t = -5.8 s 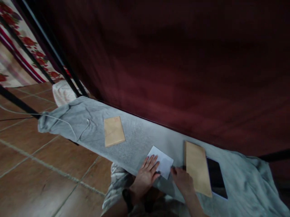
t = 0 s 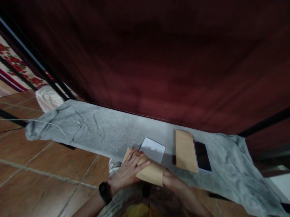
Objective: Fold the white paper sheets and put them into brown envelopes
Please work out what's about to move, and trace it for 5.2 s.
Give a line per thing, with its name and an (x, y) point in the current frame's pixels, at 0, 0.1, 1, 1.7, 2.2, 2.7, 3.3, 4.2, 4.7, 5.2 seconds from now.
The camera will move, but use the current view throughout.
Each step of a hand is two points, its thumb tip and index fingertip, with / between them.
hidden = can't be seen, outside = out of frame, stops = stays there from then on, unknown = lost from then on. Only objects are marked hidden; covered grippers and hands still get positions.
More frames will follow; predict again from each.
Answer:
brown envelope: (144, 168) (134, 157) (121, 152) (127, 153) (131, 151) (135, 148) (140, 148) (143, 151) stops
folded white paper: (153, 150) (153, 150) hidden (158, 156) (160, 153) (162, 149) (166, 149) (169, 149) hidden hidden
left hand: (139, 173)/(149, 162) (132, 165)/(137, 150) (122, 162)/(124, 143) (129, 165)/(132, 144) (133, 162)/(136, 141) (138, 160)/(141, 139) (143, 161)/(146, 140) (149, 164)/(153, 143) (149, 162)/(154, 143) (148, 160)/(153, 142)
right hand: (151, 166)/(149, 162) (160, 156)/(156, 156) unknown

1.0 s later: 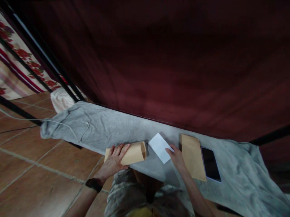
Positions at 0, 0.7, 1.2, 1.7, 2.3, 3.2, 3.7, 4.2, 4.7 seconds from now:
brown envelope: (126, 154) (132, 155) (136, 153) (140, 151) (145, 151) (148, 155) (149, 154) (149, 152) (154, 143)
folded white paper: hidden (164, 161) (165, 159) (167, 154) (170, 154) (172, 155) hidden hidden hidden
left hand: (127, 164)/(129, 145) (134, 168)/(138, 146) (138, 165)/(142, 144) (142, 163)/(147, 142) (148, 164)/(152, 143) (154, 168)/(158, 147) (154, 166)/(159, 147) (153, 164)/(158, 145) (144, 153)/(139, 147)

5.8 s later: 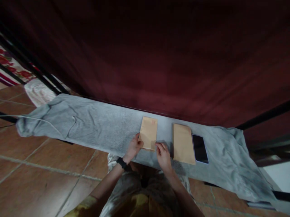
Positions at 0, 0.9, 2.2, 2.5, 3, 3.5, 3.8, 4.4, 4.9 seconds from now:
left hand: (142, 144)/(142, 135) (155, 132)/(158, 126) (146, 153)/(148, 148) (145, 152)/(149, 149) (143, 148)/(147, 146) (145, 148)/(149, 144) (153, 139)/(155, 133) (153, 129)/(154, 122) (142, 143)/(142, 135)
right hand: (158, 149)/(154, 145) (154, 148)/(150, 144) (148, 129)/(148, 123) (148, 133)/(149, 127) (152, 151)/(150, 143) (145, 159)/(145, 149) (144, 159)/(145, 150) (144, 158)/(145, 148) (144, 158)/(146, 147)

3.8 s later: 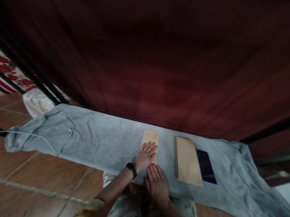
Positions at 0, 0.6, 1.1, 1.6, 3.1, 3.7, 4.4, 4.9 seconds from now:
left hand: (155, 155)/(158, 147) (156, 142)/(156, 135) (144, 159)/(144, 150) (143, 159)/(145, 151) (159, 151)/(160, 143) (160, 148)/(162, 140) (156, 156)/(156, 144) (147, 171)/(153, 162)
right hand: (145, 179)/(147, 167) (146, 178)/(147, 165) (146, 178)/(148, 164) (148, 172)/(148, 160) (153, 174)/(151, 165) (153, 175)/(151, 164) (153, 175)/(151, 165) (154, 163)/(151, 155)

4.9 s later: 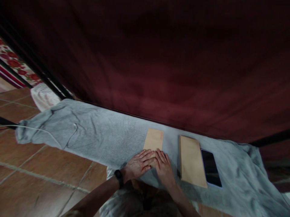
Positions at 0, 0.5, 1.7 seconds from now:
left hand: (150, 169)/(156, 160) (150, 178)/(158, 166) (148, 184)/(157, 168)
right hand: (156, 161)/(154, 153) (153, 142)/(153, 135) (154, 173)/(155, 161)

